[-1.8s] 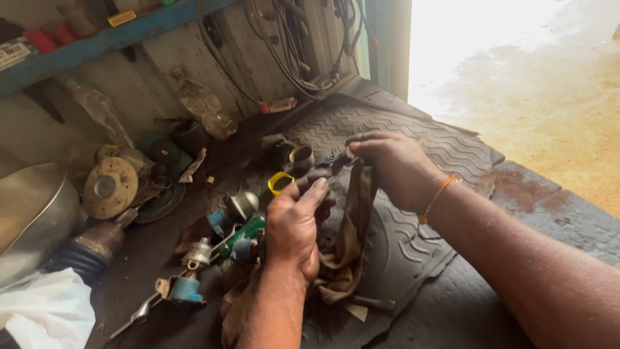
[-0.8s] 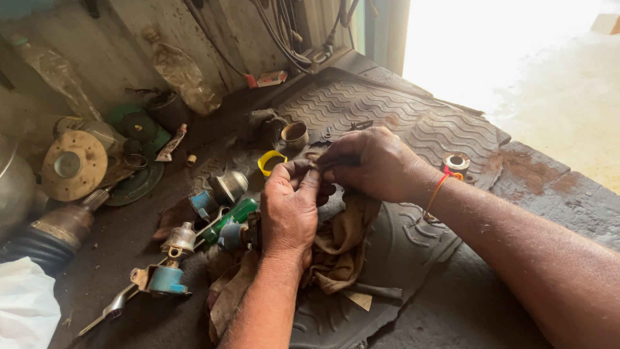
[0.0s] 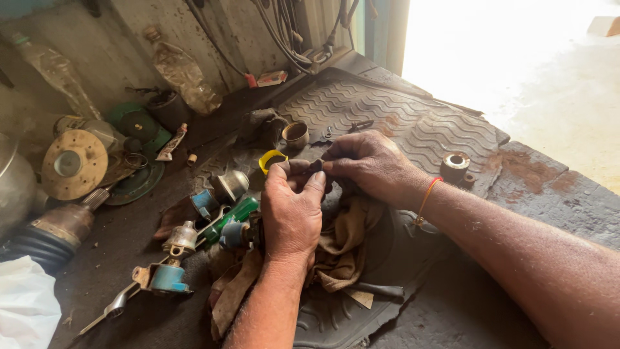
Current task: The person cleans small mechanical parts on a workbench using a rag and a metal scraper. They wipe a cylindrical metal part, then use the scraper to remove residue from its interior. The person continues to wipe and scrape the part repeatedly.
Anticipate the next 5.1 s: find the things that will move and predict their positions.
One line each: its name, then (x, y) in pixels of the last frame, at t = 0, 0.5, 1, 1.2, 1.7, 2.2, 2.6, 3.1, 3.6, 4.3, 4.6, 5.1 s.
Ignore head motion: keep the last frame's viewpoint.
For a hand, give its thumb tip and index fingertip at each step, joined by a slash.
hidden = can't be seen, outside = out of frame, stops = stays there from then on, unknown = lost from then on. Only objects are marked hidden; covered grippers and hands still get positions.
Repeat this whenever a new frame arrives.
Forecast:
brown cloth rag: (343, 244) (343, 244) (341, 250) (339, 247) (329, 262) (333, 167) (355, 128) (348, 129) (430, 62) (400, 225) (410, 225) (426, 225)
long metal scraper: (378, 290) (378, 290) (378, 290) (378, 290) (378, 290) (378, 267) (378, 246) (376, 256) (349, 272) (312, 294) hidden hidden
left hand: (322, 170)/(310, 163) (320, 170)/(301, 161) (314, 175)/(316, 167) (301, 172)/(305, 160) (298, 220)/(292, 202) (265, 181)/(266, 181) (315, 207)/(319, 209) (351, 246)/(367, 251) (305, 268)/(314, 244) (302, 290)/(307, 257) (432, 179)/(415, 162) (480, 170)/(459, 152)
right hand: (327, 168)/(328, 166) (333, 159)/(327, 157) (327, 171)/(323, 169) (341, 160)/(330, 159) (325, 246)/(312, 222) (349, 131)/(344, 129) (347, 116)/(345, 124) (366, 95)/(353, 105) (409, 58)/(417, 58) (408, 289)/(390, 264) (404, 288)/(378, 251) (401, 277)/(381, 246)

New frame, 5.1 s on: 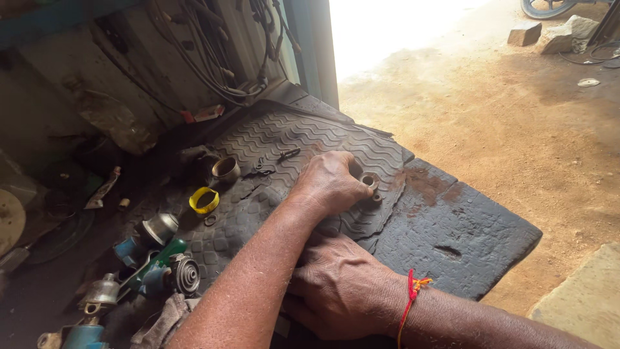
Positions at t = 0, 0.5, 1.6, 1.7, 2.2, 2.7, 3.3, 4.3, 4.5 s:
brown cloth rag: (305, 257) (271, 264) (284, 278) (290, 280) (289, 280) (293, 280) (293, 275) (285, 274) (292, 282)
cylindrical metal part with centre hole: (367, 182) (322, 164) (271, 211) (274, 214) (278, 220) (279, 219) (273, 216) (266, 215) (268, 218)
left hand: (368, 192)/(354, 177) (328, 177)/(320, 160) (257, 212)/(268, 211) (263, 217)/(273, 215) (263, 219)/(276, 218) (263, 220)/(272, 214) (270, 228)/(264, 207) (265, 225)/(260, 209) (271, 231)/(267, 214)
right hand: (281, 312)/(264, 284) (277, 318)/(265, 295) (277, 208)/(274, 203) (275, 217)/(277, 211) (276, 215)/(273, 208) (269, 216)/(267, 208) (280, 193)/(282, 196) (277, 191)/(284, 184) (265, 221)/(268, 200)

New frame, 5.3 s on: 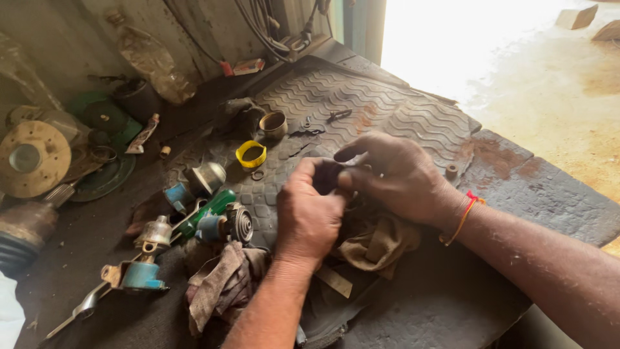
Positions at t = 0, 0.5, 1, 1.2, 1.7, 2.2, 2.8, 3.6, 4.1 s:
brown cloth rag: (376, 242) (370, 236) (368, 235) (372, 238) (366, 243) (399, 250) (398, 246) (397, 239) (400, 238)
cylindrical metal part with centre hole: (329, 178) (331, 173) (328, 177) (334, 177) (302, 152) (527, 98) (547, 162) (566, 129) (563, 141)
left hand: (345, 186)/(337, 169) (334, 176)/(330, 158) (332, 171)/(331, 163) (349, 176)/(351, 165) (303, 149)/(299, 143) (407, 204)/(392, 166) (404, 206)/(388, 169) (402, 199)/(385, 166) (401, 200)/(386, 169)
right hand: (344, 176)/(340, 164) (362, 144)/(358, 153) (365, 152)/(355, 142) (357, 158)/(347, 149) (344, 184)/(346, 156) (528, 116)/(542, 94) (565, 155)/(572, 148) (533, 156)/(543, 144) (545, 159)/(548, 131)

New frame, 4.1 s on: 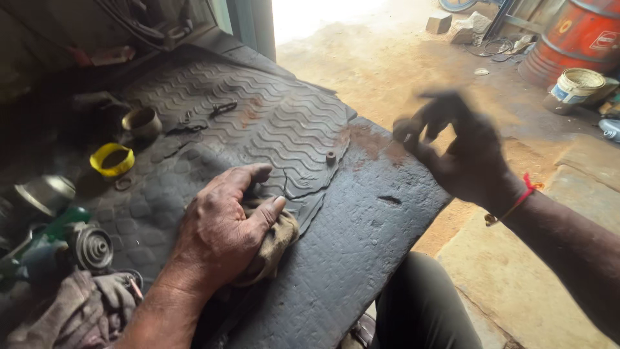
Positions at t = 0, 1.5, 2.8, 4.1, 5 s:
brown cloth rag: (271, 242) (271, 247) (272, 243) (223, 234) (223, 234)
cylindrical metal part with centre hole: (406, 131) (386, 144) (378, 173) (354, 140) (363, 148)
left hand: (274, 201)/(260, 171) (279, 199)/(265, 168) (274, 198)/(261, 170) (319, 174)/(330, 135) (315, 168)/(332, 136)
right hand: (396, 148)/(394, 123) (386, 157)/(376, 141) (374, 148)/(384, 154) (366, 152)/(355, 142) (367, 155)/(360, 144)

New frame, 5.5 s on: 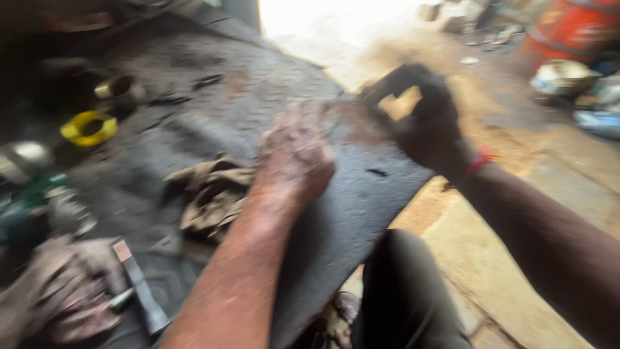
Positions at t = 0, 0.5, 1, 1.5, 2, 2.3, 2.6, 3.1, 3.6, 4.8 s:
brown cloth rag: (213, 196) (213, 196) (213, 196) (211, 238) (301, 208) (300, 204) (336, 109) (327, 101) (408, 78) (371, 81)
cylindrical metal part with centre hole: (370, 99) (367, 109) (337, 110) (170, 57) (312, 125) (306, 122) (274, 105) (263, 105) (255, 103) (207, 74)
left hand: (311, 141)/(320, 104) (313, 139)/(323, 100) (329, 132)/(321, 99) (196, 60)/(176, 54) (320, 135)/(317, 121) (308, 128)/(306, 121) (287, 109)/(276, 96) (283, 112)/(267, 96) (274, 109)/(255, 95) (240, 74)/(226, 66)
right hand: (362, 107)/(371, 108) (347, 122)/(353, 92) (317, 129)/(321, 80) (221, 247)/(185, 206) (327, 226)/(291, 216) (330, 213)/(293, 210) (399, 108)/(354, 123) (325, 107)/(316, 117) (406, 79)/(395, 82) (362, 88)/(366, 94)

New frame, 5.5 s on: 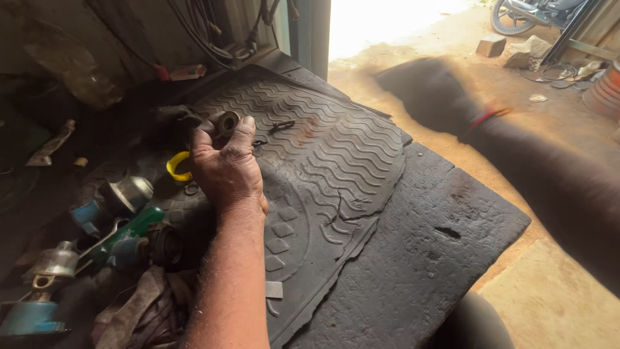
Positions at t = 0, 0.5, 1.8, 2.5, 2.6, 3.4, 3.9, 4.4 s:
brown cloth rag: (389, 82) (338, 111) (324, 129) (468, 113) (402, 144) (439, 157) (447, 149) (269, 159)
cylindrical metal part with centre hole: (227, 123) (220, 126) (221, 127) (283, 155) (275, 154) (278, 180) (255, 174) (222, 155)
left hand: (246, 120)/(228, 116) (243, 121)/(227, 120) (248, 125)/(231, 120) (275, 165)/(275, 146) (282, 166)/(278, 145) (292, 192)/(279, 167) (271, 188)/(249, 157) (241, 168)/(207, 142)
right hand: (378, 95)/(357, 82) (339, 119)/(333, 118) (337, 140)/(319, 143) (458, 97)/(442, 84) (394, 136)/(373, 121) (440, 163)/(447, 162) (450, 153)/(440, 144) (267, 239)/(264, 210)

